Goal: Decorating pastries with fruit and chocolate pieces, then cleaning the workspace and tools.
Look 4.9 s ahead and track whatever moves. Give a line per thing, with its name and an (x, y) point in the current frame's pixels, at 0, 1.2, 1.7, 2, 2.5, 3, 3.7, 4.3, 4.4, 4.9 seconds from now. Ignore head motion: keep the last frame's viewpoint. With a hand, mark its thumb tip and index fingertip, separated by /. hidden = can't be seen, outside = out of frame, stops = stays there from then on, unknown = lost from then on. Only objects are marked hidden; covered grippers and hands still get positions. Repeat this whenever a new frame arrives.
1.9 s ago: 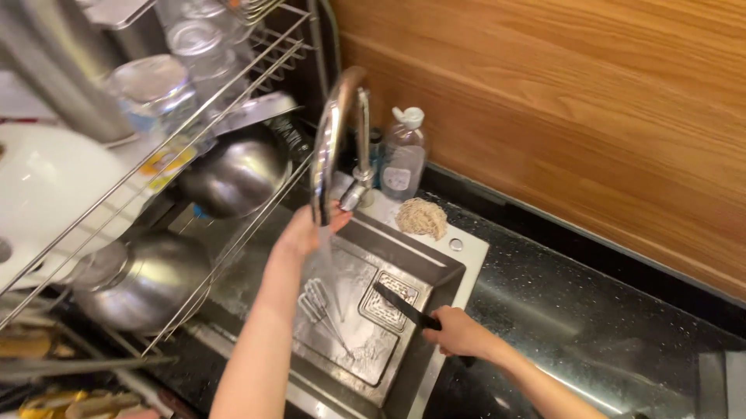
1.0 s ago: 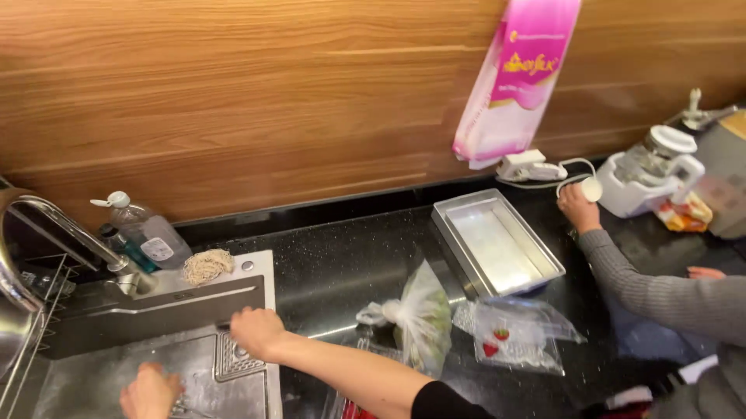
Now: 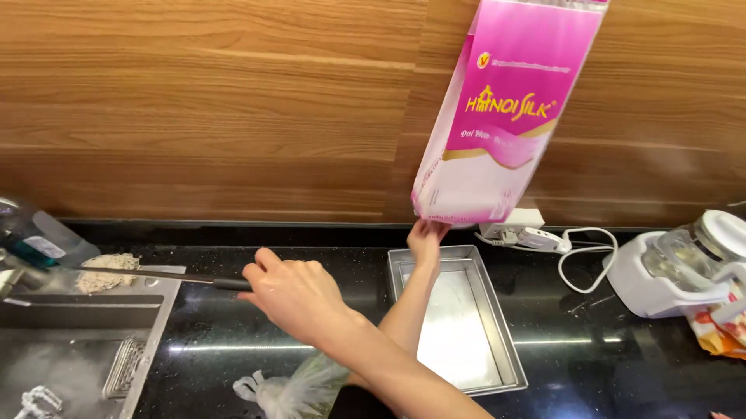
long knife with black handle: (175, 277) outside hidden hidden hidden hidden hidden hidden hidden hidden
white paper towel: (436, 221) outside hidden hidden hidden hidden hidden hidden hidden hidden
left hand: (438, 219)/(433, 214) outside unknown
right hand: (248, 299)/(258, 283) outside unknown

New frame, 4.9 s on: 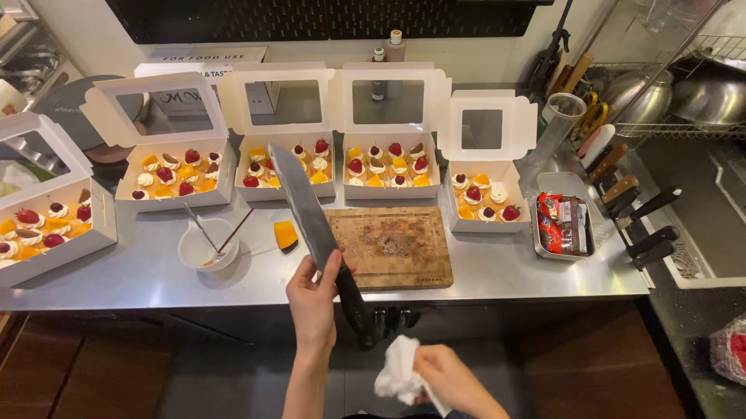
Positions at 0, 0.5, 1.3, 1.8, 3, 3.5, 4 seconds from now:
long knife with black handle: (321, 242) (509, 275) (533, 290) (579, 218) (566, 204) stops
white paper towel: (401, 370) (493, 289) (641, 190) (568, 265) (458, 265) (462, 304) (693, 335)
wooden cutting board: (382, 248) (382, 248) (382, 248) (382, 248) (384, 249) (385, 269) (607, 213)
left hand: (339, 254)/(342, 252) (493, 336)/(482, 314) (499, 338)/(503, 342) (571, 264)/(570, 269) (326, 278)/(314, 277) unknown
right hand: (414, 352)/(406, 368) (493, 278)/(476, 277) (628, 192)/(630, 185) (570, 265)/(563, 272) (465, 268)/(461, 273) (458, 306)/(456, 304) (694, 323)/(675, 321)

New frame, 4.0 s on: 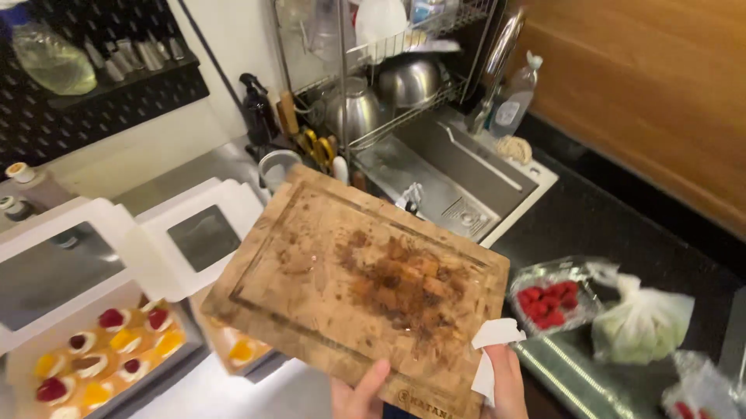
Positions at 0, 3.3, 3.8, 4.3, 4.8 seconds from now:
white paper towel: (493, 351) (272, 397) outside outside outside
wooden cutting board: (361, 291) outside outside stops
left hand: (394, 338)/(349, 312) outside unknown
right hand: (487, 340)/(477, 341) (272, 396)/(268, 395) unknown

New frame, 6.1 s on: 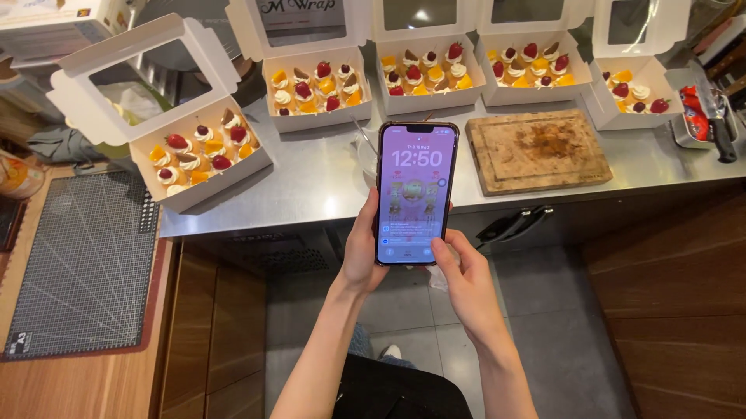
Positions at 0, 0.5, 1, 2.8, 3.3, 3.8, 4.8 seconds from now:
white paper towel: (438, 275) (395, 240) (283, 211) (448, 413) outside stops
smartphone: (414, 193) (294, 142) (79, 100) hidden hidden hidden hidden
left hand: (381, 188)/(419, 179) (253, 135)/(297, 125) (17, 96)/(73, 81) unknown
right hand: (435, 241)/(418, 240) (332, 188)/(318, 201) (130, 137)/(126, 150) outside outside outside/(743, 389) (598, 201)/(594, 199)

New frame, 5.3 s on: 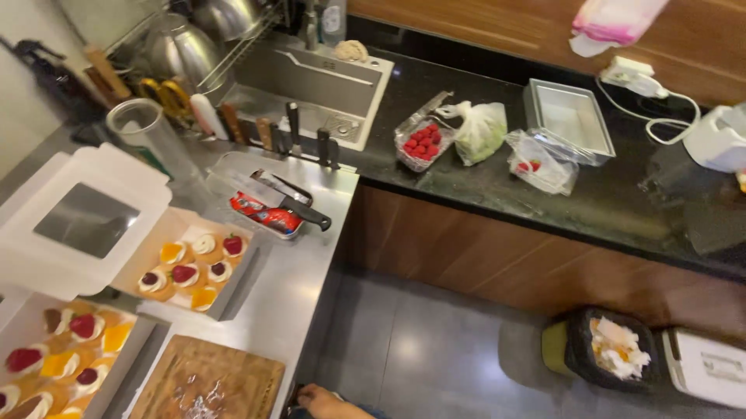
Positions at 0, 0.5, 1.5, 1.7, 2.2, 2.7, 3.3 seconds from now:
plastic bag of green fruit: (478, 130) (478, 130) (490, 105) (486, 107) (480, 100) (490, 100) (483, 77)
right hand: (301, 397)/(298, 394) (492, 155)/(482, 158) (481, 89)/(477, 87) (481, 90)/(474, 88) (483, 93)/(473, 87) (491, 81)/(496, 77) (506, 46)/(500, 38)

